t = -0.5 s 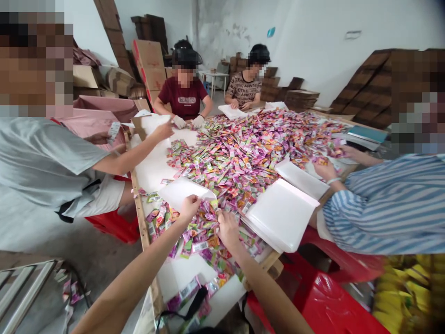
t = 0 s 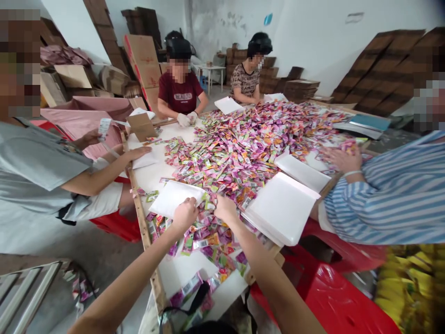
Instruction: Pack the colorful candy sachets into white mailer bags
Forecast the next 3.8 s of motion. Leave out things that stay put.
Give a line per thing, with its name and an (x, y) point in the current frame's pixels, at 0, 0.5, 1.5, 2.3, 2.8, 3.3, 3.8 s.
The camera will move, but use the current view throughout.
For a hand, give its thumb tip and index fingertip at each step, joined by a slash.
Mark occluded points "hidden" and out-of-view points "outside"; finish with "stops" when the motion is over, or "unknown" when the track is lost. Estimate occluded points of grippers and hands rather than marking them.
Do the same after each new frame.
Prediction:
bunch of colorful candy sachets: (209, 201) (207, 202) (202, 204) (200, 203) (200, 208) (198, 209) (198, 203)
left hand: (195, 208)/(197, 205) (200, 207)/(198, 203) (195, 210)/(196, 204) (197, 208)/(200, 205) (198, 215)/(194, 217) (190, 209)/(190, 208) (188, 206)/(188, 202)

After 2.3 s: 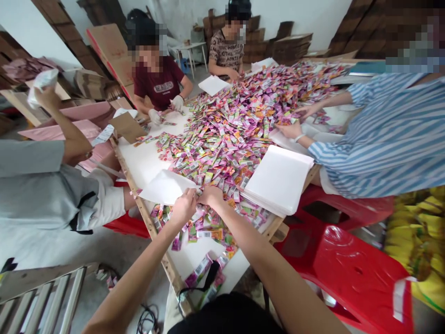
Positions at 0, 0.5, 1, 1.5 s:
left hand: (194, 197)/(197, 194) (196, 204)/(193, 207) (189, 199)/(188, 199) (186, 197)/(185, 194)

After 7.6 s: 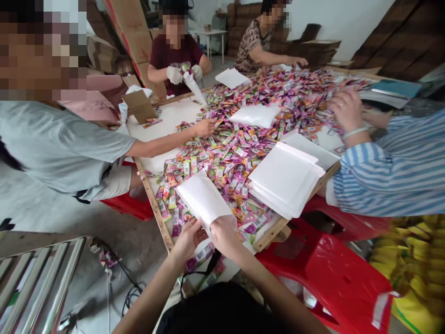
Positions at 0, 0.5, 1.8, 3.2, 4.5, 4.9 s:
white mailer bag: (205, 201) (199, 208) (196, 203) (180, 158) stops
white adhesive backing strip: hidden (229, 257) (221, 205) hidden hidden hidden
handful of colorful candy sachets: hidden hidden hidden hidden (233, 107) (248, 81)
left hand: (202, 219)/(206, 219) (192, 220)/(191, 220) (188, 219)/(186, 227) unknown
right hand: (211, 230)/(205, 226) (242, 267)/(238, 277) (222, 204)/(222, 205) (247, 129)/(251, 119) (231, 113)/(232, 109) (244, 95)/(249, 86)

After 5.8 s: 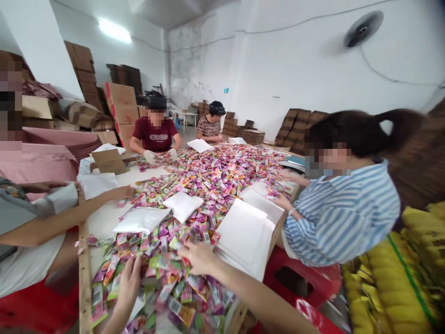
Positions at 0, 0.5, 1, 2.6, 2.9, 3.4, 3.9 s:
bunch of pink candy sachets: hidden hidden hidden (183, 221) (186, 224) (193, 236) (200, 248)
left hand: (143, 260)/(143, 262) (168, 254)/(167, 239) (156, 266)/(158, 252) (163, 238)/(154, 240) (167, 242)/(159, 244) (163, 240)/(162, 242) unknown
right hand: (185, 268)/(180, 256) (183, 239)/(175, 231) (194, 269)/(184, 252) (189, 223)/(182, 218) (188, 224)/(186, 226) (195, 226)/(195, 228) (194, 238)/(195, 242)

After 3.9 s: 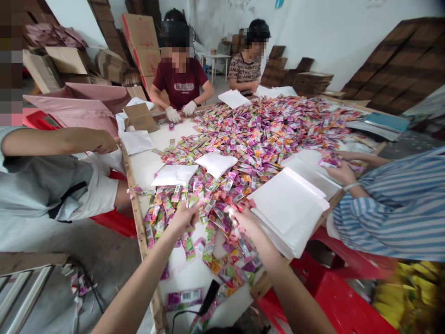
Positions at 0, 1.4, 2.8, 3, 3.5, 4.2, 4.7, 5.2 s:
bunch of pink candy sachets: (234, 212) (234, 219) (252, 216) (221, 214) (227, 221) (231, 218) (230, 218) (222, 228)
bunch of green and pink candy sachets: hidden (180, 195) hidden (186, 210) (181, 214) (157, 221) (161, 224) (167, 243)
right hand: (228, 203)/(228, 206) (241, 222)/(241, 218) (243, 219)/(247, 209) (220, 218)/(225, 217) (228, 224)/(227, 218) (229, 223)/(230, 221) (227, 222)/(229, 222) (225, 235)/(224, 231)

